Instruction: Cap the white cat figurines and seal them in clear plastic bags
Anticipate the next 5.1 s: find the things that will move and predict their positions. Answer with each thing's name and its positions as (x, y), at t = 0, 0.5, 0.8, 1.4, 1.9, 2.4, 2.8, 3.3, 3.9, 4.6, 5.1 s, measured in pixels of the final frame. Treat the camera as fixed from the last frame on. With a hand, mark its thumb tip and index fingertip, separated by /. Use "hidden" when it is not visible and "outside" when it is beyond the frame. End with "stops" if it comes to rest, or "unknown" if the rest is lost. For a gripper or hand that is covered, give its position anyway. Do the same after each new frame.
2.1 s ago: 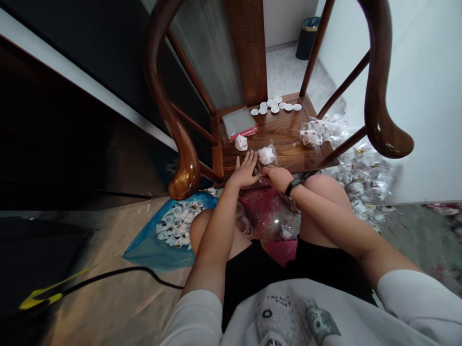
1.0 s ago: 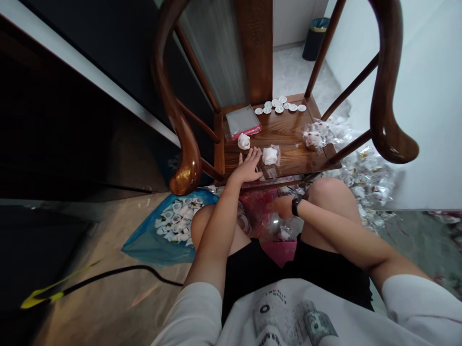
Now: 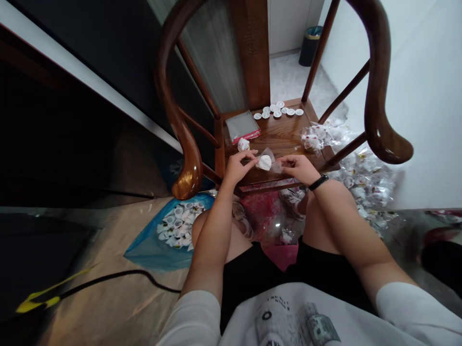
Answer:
white cat figurine in a clear plastic bag: (265, 162) (264, 166) (266, 167) (276, 157) (282, 156) (279, 157) (275, 157) (273, 147) (276, 148) (274, 155) (279, 151)
left hand: (259, 160)/(255, 161) (253, 152)/(250, 155) (253, 150)/(251, 156) (255, 151)/(253, 159) (265, 163)/(265, 150) (259, 152)/(256, 157) (257, 152)/(255, 160) (260, 154)/(251, 157) (262, 158)/(251, 143) (261, 162)/(262, 148) (280, 178)/(280, 155)
right hand: (279, 170)/(276, 163) (274, 163)/(271, 158) (275, 158)/(275, 158) (289, 149)/(288, 148) (292, 145)/(292, 151) (297, 142)/(298, 151) (291, 144)/(293, 154) (288, 149)/(298, 152) (294, 146)/(287, 163) (292, 148)/(289, 166) (292, 148)/(283, 152)

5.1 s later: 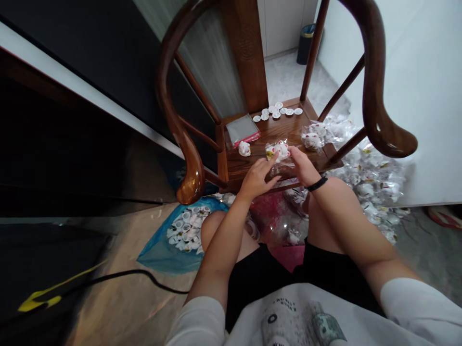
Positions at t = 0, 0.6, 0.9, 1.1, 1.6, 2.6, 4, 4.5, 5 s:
white cat figurine in a clear plastic bag: (278, 152) (307, 150) (299, 149) (293, 156) (291, 159) (287, 159) (309, 143) (317, 152) hidden
white cat figurine: (244, 149) (244, 149) (244, 149) (244, 149) (244, 149) (244, 149) (250, 156) (240, 147) (237, 147)
left hand: (280, 178)/(279, 155) (253, 160)/(251, 149) (256, 154)/(257, 147) (264, 154)/(268, 149) (269, 157)/(271, 154) (270, 160)/(271, 164) (257, 163)/(255, 150) (244, 143)/(237, 142) (246, 145)/(233, 136)
right hand: (290, 148)/(282, 153) (309, 153)/(310, 146) (300, 155)/(301, 147) (298, 158)/(293, 152) (296, 160)/(291, 155) (293, 165)/(288, 154) (294, 159)/(293, 151) (262, 152)/(262, 148) (248, 144)/(245, 134)

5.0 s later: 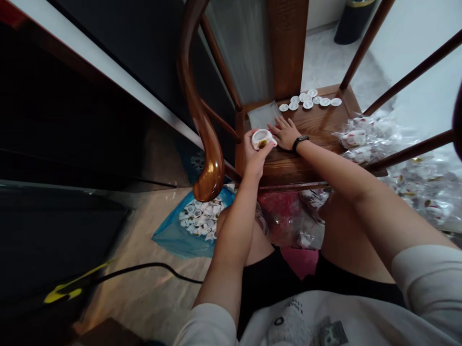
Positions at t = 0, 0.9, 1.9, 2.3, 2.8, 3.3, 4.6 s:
white cat figurine: (262, 140) (254, 139) (248, 138) (253, 141) (259, 141) (267, 144) (275, 152)
clear plastic bag: (263, 117) (279, 107) (292, 158) stops
small round white cap: (308, 105) (308, 105) (308, 105) (308, 105) (307, 105) hidden (277, 149)
left hand: (273, 139)/(259, 126) (265, 136)/(249, 130) (258, 134)/(243, 128) (268, 138)/(252, 131) (276, 140)/(259, 133) (286, 146)/(268, 136) (289, 159)/(282, 143)
right hand: (272, 137)/(269, 124) (286, 123)/(285, 107) (292, 179)/(292, 172) (302, 130)/(307, 118) (301, 118)/(306, 103) (293, 133)/(289, 130) (284, 157)/(274, 152)

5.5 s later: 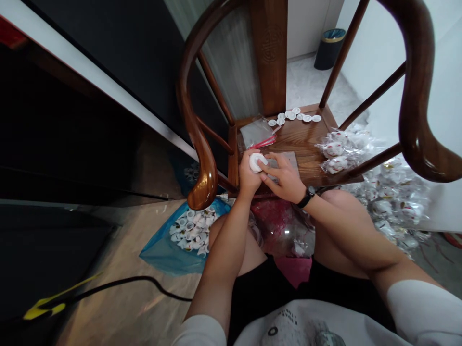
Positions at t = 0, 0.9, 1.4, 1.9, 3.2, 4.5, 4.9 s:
white cat figurine: (257, 162) (267, 175) (268, 165) hidden (296, 180) (278, 167) (282, 164)
clear plastic bag: (286, 163) (286, 163) (286, 163) (285, 169) (283, 174) (280, 170) (283, 168)
left hand: (269, 162)/(259, 152) (277, 185)/(274, 172) (277, 173)/(269, 156) (279, 171)/(279, 160) (291, 176)/(296, 176) (276, 172)/(276, 158) (279, 176)/(276, 153)
right hand: (262, 177)/(254, 164) (270, 176)/(269, 178) (277, 164)/(276, 157) unknown

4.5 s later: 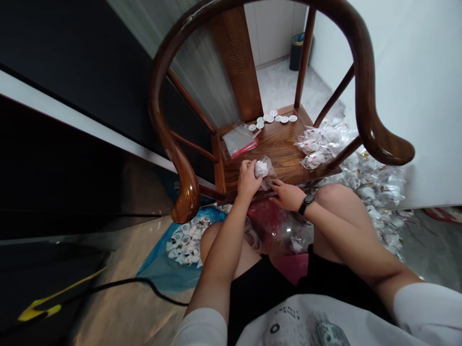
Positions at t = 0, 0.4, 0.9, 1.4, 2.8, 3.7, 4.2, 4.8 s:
left hand: (260, 175)/(258, 161) (264, 178)/(258, 157) (267, 183)/(260, 162) (262, 183)/(260, 162) (262, 184)/(260, 164) (262, 183)/(259, 164) (259, 183)/(258, 161) (259, 182)/(262, 174)
right hand: (270, 198)/(270, 190) (273, 193)/(275, 190) (270, 185)/(269, 187) (268, 187)/(268, 185) (265, 186)/(265, 188) (267, 181)/(271, 182) (274, 214)/(273, 215) (272, 204)/(260, 200)

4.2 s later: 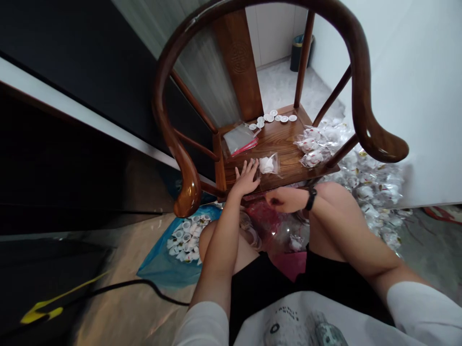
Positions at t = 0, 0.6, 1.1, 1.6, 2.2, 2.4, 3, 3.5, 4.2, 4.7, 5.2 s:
white cat figurine: (266, 165) (267, 166) (258, 175) (262, 173) (267, 171) (269, 175) (267, 175) (275, 171) (270, 168) (264, 172) (266, 168)
clear plastic bag: (269, 164) (269, 165) (259, 169) (262, 168) (267, 169) (267, 171) (266, 170) (275, 167) (269, 165) (264, 169) (263, 164)
left hand: (258, 180)/(258, 160) (259, 179)/(262, 172) (247, 160)/(245, 163) (243, 160)/(243, 164) (249, 164)/(250, 166) (250, 164)/(250, 163) (244, 162)/(243, 160) (257, 167)/(257, 166) (249, 163)/(250, 168) (248, 164)/(249, 167) (243, 161)/(245, 166)
right hand: (272, 210)/(272, 211) (271, 200)/(259, 197) (286, 160)/(287, 161) (274, 163)/(279, 166) (278, 158)/(283, 166) (277, 159)/(282, 167) (278, 158)/(283, 165) (286, 153)/(288, 159) (283, 153)/(287, 161) (280, 163)/(276, 159) (281, 155)/(284, 160)

